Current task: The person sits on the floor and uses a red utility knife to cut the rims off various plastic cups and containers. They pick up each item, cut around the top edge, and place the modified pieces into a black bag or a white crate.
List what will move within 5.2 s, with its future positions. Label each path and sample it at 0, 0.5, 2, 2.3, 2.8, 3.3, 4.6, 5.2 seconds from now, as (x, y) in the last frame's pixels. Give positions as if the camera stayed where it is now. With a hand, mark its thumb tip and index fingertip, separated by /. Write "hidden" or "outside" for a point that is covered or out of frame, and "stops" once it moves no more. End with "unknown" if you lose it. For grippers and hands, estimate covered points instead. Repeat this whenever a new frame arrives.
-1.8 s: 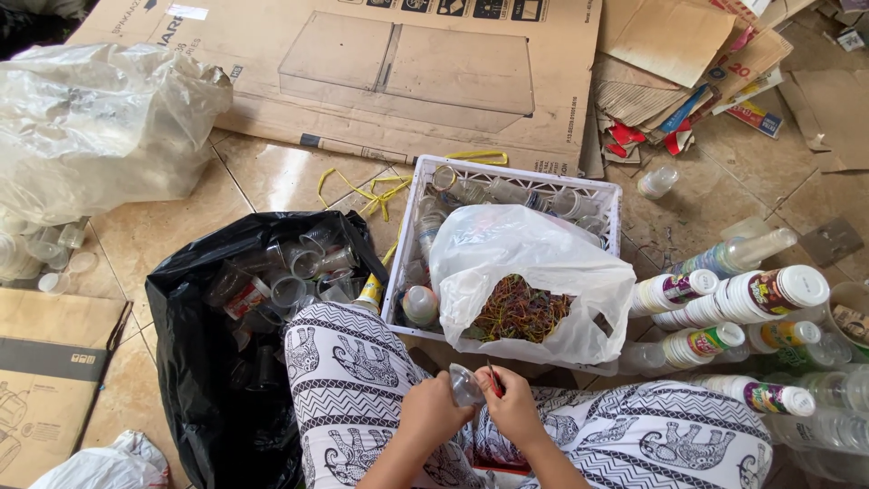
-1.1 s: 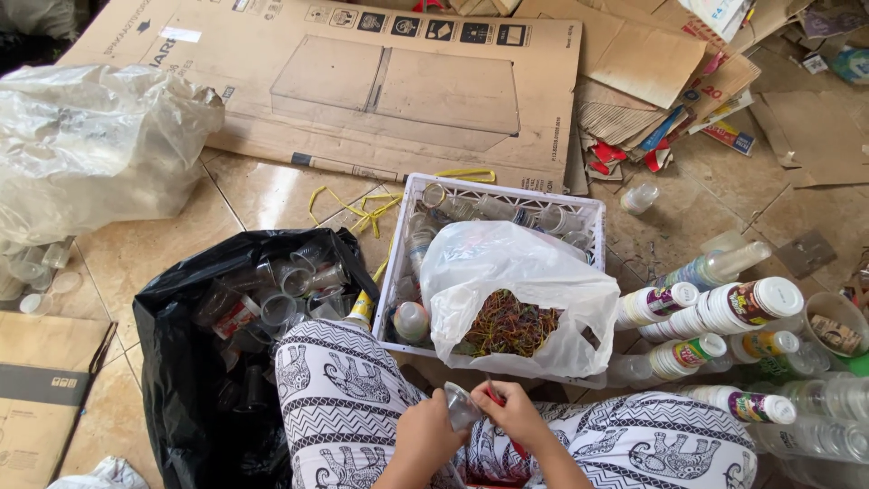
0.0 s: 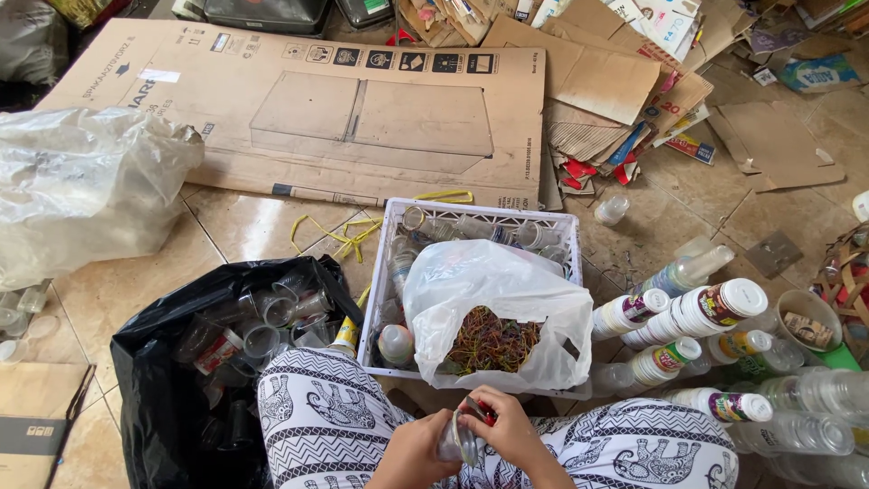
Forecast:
clear plastic cup: (455, 437) (456, 435) (440, 420) (440, 423) (442, 424) (439, 415) (439, 422) (434, 425)
left hand: (454, 468)/(452, 432) (459, 461)/(451, 430) (451, 444)/(434, 410) (458, 451)/(441, 431) (459, 451)/(444, 434) (448, 438)/(438, 426) (438, 455)/(428, 432) (433, 462)/(416, 434)
right hand: (461, 422)/(464, 415) (465, 418)/(463, 409) (455, 435)/(454, 432) (452, 429)/(453, 431) (458, 427)/(454, 429) (456, 409)/(455, 420) (461, 423)/(448, 426) (450, 413)/(446, 420)

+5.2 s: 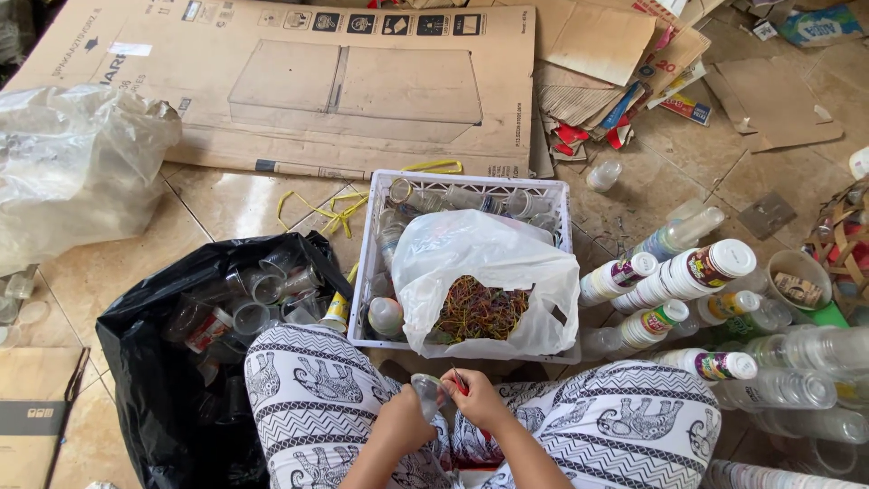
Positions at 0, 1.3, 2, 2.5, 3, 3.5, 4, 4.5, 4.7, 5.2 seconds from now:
red utility knife: (462, 387) (500, 382) (485, 440) (483, 442) (484, 438) (491, 437) (489, 439) (479, 443) (494, 439) (491, 444)
clear plastic cup: (428, 397) (433, 358) (417, 354) (422, 358) (424, 357) (428, 363) (424, 366) (417, 360) (419, 363) (425, 367)
left hand: (428, 431)/(410, 405) (427, 362)/(444, 356) (409, 368)/(419, 334) (408, 357)/(435, 350) (420, 368)/(426, 341) (440, 381)/(415, 336) (439, 379)/(412, 341) (431, 372)/(403, 338) (432, 376)/(401, 340) (437, 381)/(406, 343)
right hand: (443, 384)/(439, 391) (472, 377)/(477, 360) (478, 390)/(464, 394) (471, 398)/(459, 393) (478, 389)/(466, 394) (478, 396)/(470, 409) (477, 396)/(467, 411) (469, 405)/(461, 419) (478, 390)/(469, 405) (475, 394)/(465, 409)

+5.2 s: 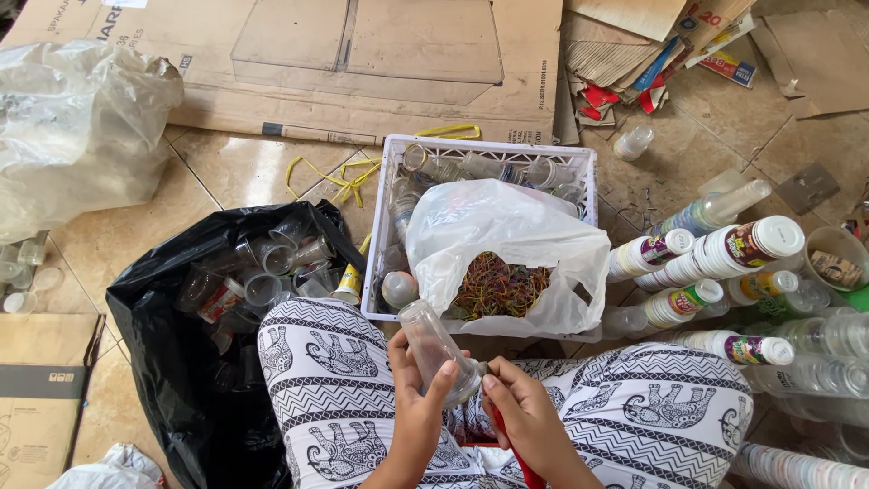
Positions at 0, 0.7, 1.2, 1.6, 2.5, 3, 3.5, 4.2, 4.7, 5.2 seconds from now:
red utility knife: (505, 432) (503, 432) (492, 435) (509, 430) (512, 405) (512, 403) (510, 403) (527, 378) (509, 375) (502, 381)
clear plastic cup: (437, 352) (438, 352) (429, 350) (426, 352) (384, 271) (402, 287) (412, 286) (406, 296) stops
left hand: (450, 367)/(417, 327) (448, 366)/(418, 328) (442, 363)/(411, 330) (443, 369)/(402, 333) (400, 283)/(370, 266) (403, 279)/(378, 253) (412, 285)/(388, 257) (326, 357)/(316, 336) (306, 374)/(298, 379) (281, 396)/(272, 395)
right hand: (489, 381)/(478, 395) (488, 381)/(477, 395) (480, 388)/(470, 403) (486, 381)/(478, 376) (496, 345)/(495, 357) (496, 346)/(495, 361) (492, 351)/(494, 364) (513, 352)/(522, 365) (490, 348)/(489, 353) (486, 355)/(485, 353)

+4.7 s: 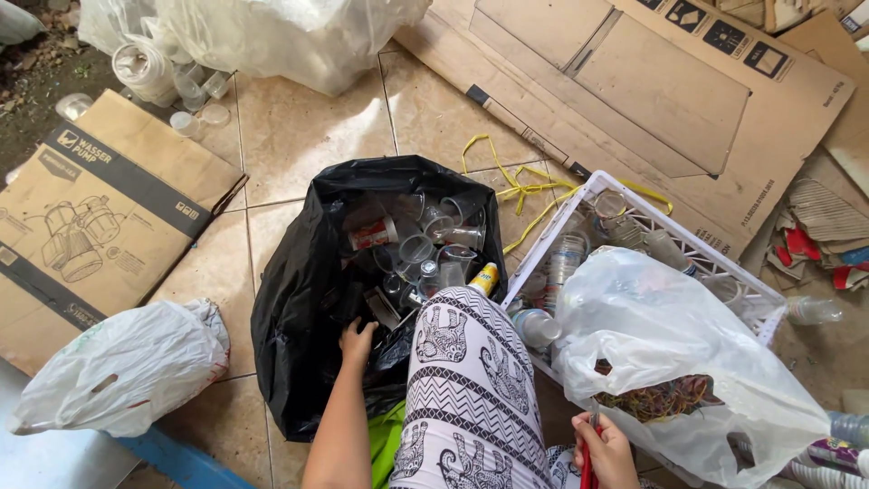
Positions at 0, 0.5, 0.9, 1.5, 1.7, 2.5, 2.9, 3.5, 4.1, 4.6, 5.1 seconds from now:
red utility knife: (588, 459) (583, 463) (589, 478) outside outside outside outside outside outside outside outside
clear plastic cup with blue rim: (352, 304) (351, 314) (477, 322) outside outside outside outside (686, 483) outside outside outside
left hand: (374, 324)/(360, 321) (360, 340)/(352, 334) (466, 344)/(461, 339) outside outside outside outside (659, 470)/(670, 460) outside/(672, 430) outside/(673, 443) outside/(663, 441)
right hand: (580, 420)/(575, 423) (579, 428)/(575, 423) (599, 435)/(595, 421) outside outside outside outside outside outside outside outside

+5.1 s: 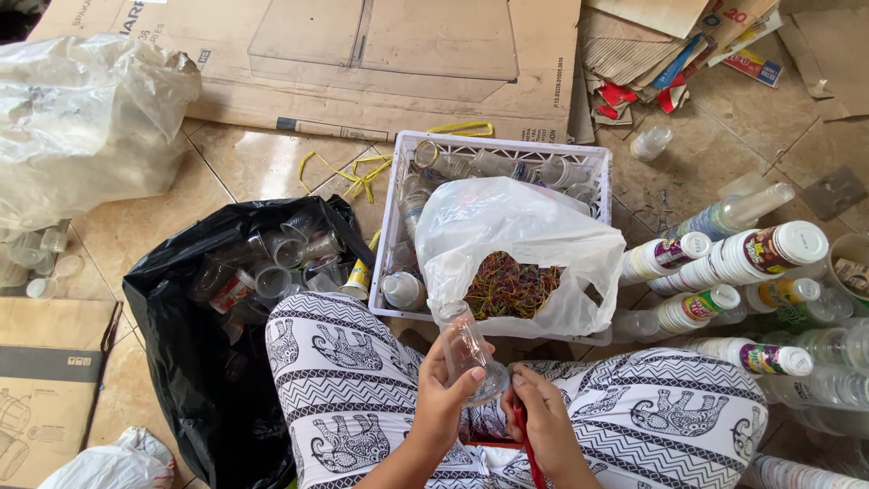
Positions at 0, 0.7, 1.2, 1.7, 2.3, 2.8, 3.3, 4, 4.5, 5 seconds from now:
red utility knife: (525, 431) (520, 424) (524, 426) (520, 429) (527, 431) (536, 400) (535, 406) (533, 409) (531, 390) (539, 366)
clear plastic cup with blue rim: (470, 353) (462, 358) (468, 357) (466, 365) (464, 361) (475, 359) (461, 340) (456, 350) (448, 343) (444, 369)
left hand: (482, 376)/(470, 321) (483, 380)/(462, 329) (486, 379)/(465, 327) (493, 380)/(467, 334) (491, 381)/(470, 337) (495, 381)/(483, 333) (445, 355)/(470, 316) (450, 349)/(469, 324) (464, 363)/(460, 330) (493, 387)/(446, 341)
right hand: (517, 379)/(501, 381) (513, 377)/(500, 385) (514, 375)/(500, 375) (494, 382)/(496, 383) (510, 383)/(505, 381) (511, 390)/(510, 394) (533, 359)/(526, 334) (517, 375)/(526, 353) (564, 346)/(544, 344) (545, 360)/(519, 338)

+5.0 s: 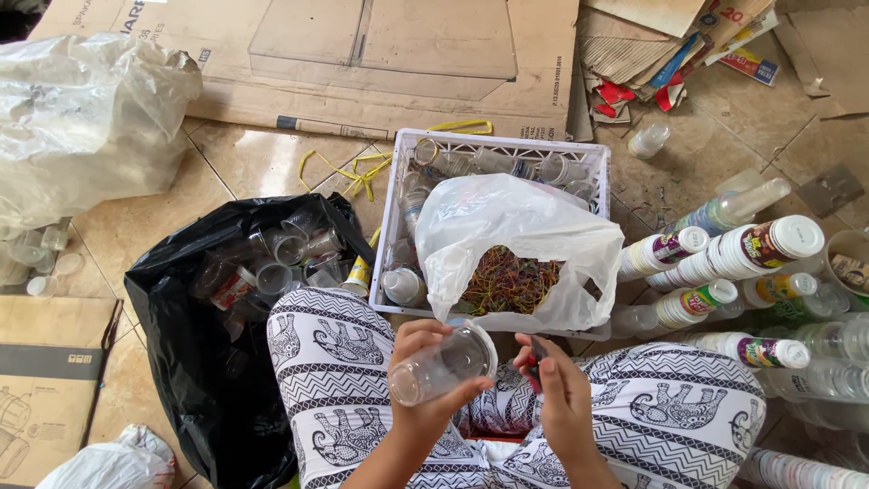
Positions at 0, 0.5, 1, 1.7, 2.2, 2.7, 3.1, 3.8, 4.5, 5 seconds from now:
red utility knife: (538, 364) (555, 377) (559, 379) (558, 385) (562, 383) (566, 388) (563, 382) (518, 406) (500, 409) (513, 411)
clear plastic cup with blue rim: (443, 367) (451, 367) (456, 366) (455, 370) (458, 371) (455, 371) (467, 376) (449, 370) (436, 358) (431, 357)
left hand: (491, 385)/(444, 339) (500, 403)/(452, 339) (502, 397)/(459, 343) (502, 394)/(460, 342) (501, 392)/(467, 343) (500, 392)/(460, 339) (503, 389)/(472, 346) (486, 374)/(456, 349) (457, 352)/(441, 339) (457, 351)/(439, 342)
right hand: (544, 358)/(518, 336) (513, 393)/(509, 361) (507, 390)/(512, 358) (512, 404)/(516, 368) (516, 401)/(519, 367) (519, 408)/(522, 370) (519, 389)/(522, 356) (514, 371)/(503, 398) (498, 370)/(490, 404) (512, 364)/(490, 385)

